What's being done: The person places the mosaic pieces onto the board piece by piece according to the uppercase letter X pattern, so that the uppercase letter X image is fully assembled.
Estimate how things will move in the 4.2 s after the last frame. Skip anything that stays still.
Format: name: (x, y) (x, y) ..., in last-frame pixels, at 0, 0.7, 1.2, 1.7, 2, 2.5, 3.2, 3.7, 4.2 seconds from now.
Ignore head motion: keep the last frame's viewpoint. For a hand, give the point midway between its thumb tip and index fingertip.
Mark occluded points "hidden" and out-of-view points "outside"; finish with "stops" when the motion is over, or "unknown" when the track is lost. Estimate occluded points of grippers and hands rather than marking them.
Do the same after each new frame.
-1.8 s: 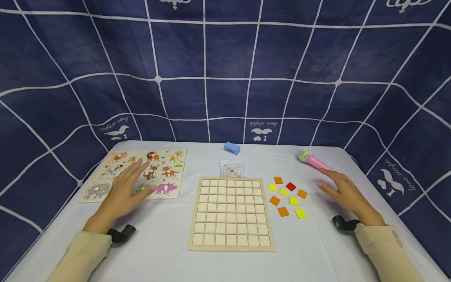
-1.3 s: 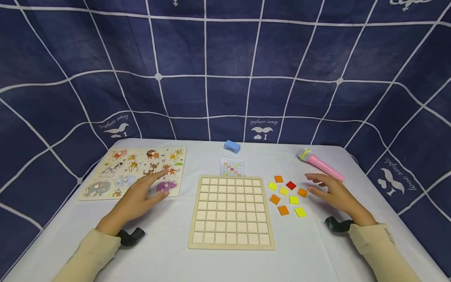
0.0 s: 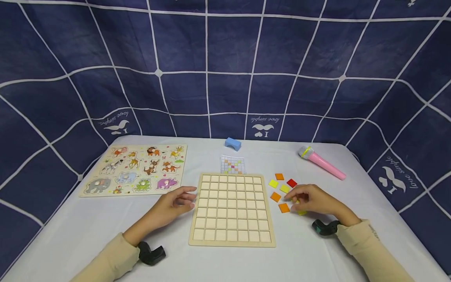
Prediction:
orange square mosaic tile: (284, 208) (284, 208) (283, 207) (276, 203) (269, 199) (259, 195) (246, 189) (236, 185) (225, 184)
right hand: (288, 208) (287, 212) (286, 211) (279, 207) (273, 204) (261, 199) (248, 193) (237, 189) (225, 187)

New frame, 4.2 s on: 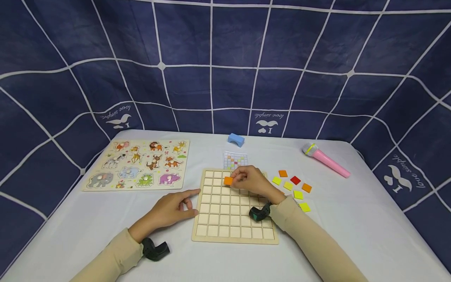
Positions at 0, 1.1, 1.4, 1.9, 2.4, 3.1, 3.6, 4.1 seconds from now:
orange square mosaic tile: (228, 181) (219, 182) stops
right hand: (229, 184) (218, 183) (218, 184) (219, 184) (227, 183) (250, 184) (270, 188) (286, 195)

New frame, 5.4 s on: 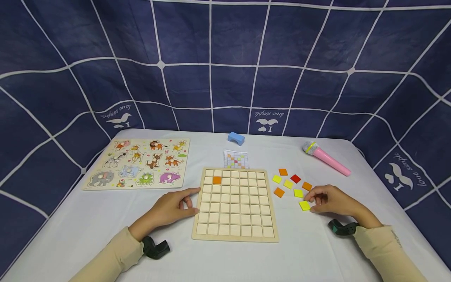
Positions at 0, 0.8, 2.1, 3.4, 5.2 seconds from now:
yellow square mosaic tile: (305, 206) (300, 202) (269, 186) (253, 181) (253, 182)
right hand: (309, 209) (305, 207) (272, 190) (256, 185) (277, 194)

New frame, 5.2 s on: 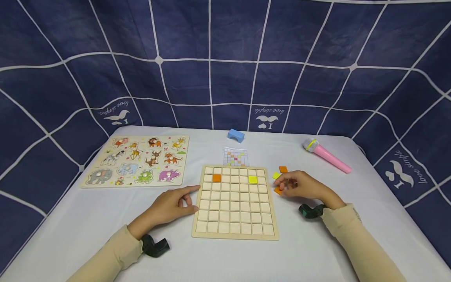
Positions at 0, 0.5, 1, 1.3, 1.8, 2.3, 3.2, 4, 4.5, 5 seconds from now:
orange square mosaic tile: (278, 190) (279, 190) (279, 191) (277, 189) (268, 189) (256, 190) (233, 186) (226, 186) stops
right hand: (277, 192) (280, 191) (281, 195) (279, 193) (269, 194) (257, 195) (233, 191) (226, 190) (226, 190) (238, 187)

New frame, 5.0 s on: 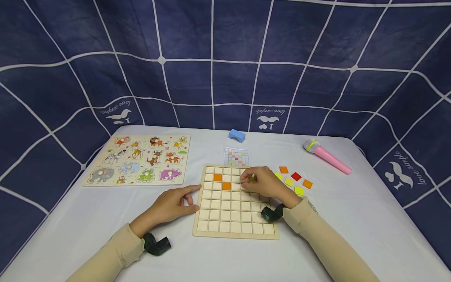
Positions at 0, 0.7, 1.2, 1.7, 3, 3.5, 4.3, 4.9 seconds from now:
yellow square mosaic tile: (299, 191) (299, 191) (299, 191) (299, 190) (290, 191) (279, 189) (262, 187) (252, 186)
right hand: (239, 186) (266, 181) (285, 183) (301, 193) (294, 196) (281, 193) (264, 192) (254, 191)

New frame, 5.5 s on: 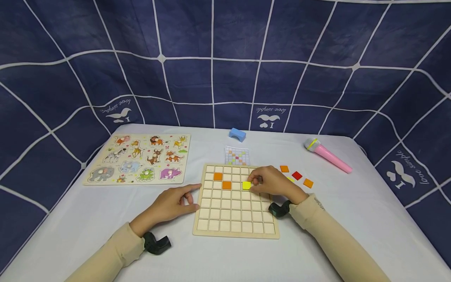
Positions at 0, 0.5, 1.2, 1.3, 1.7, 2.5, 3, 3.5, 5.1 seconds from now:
red square mosaic tile: (297, 175) (297, 175) (297, 175) (297, 175) (297, 176) (297, 176) (297, 175) (297, 175) (280, 174)
right hand: (248, 189) (247, 190) (256, 187) (260, 185) (275, 177) (296, 173) (298, 176) (298, 178) (280, 178)

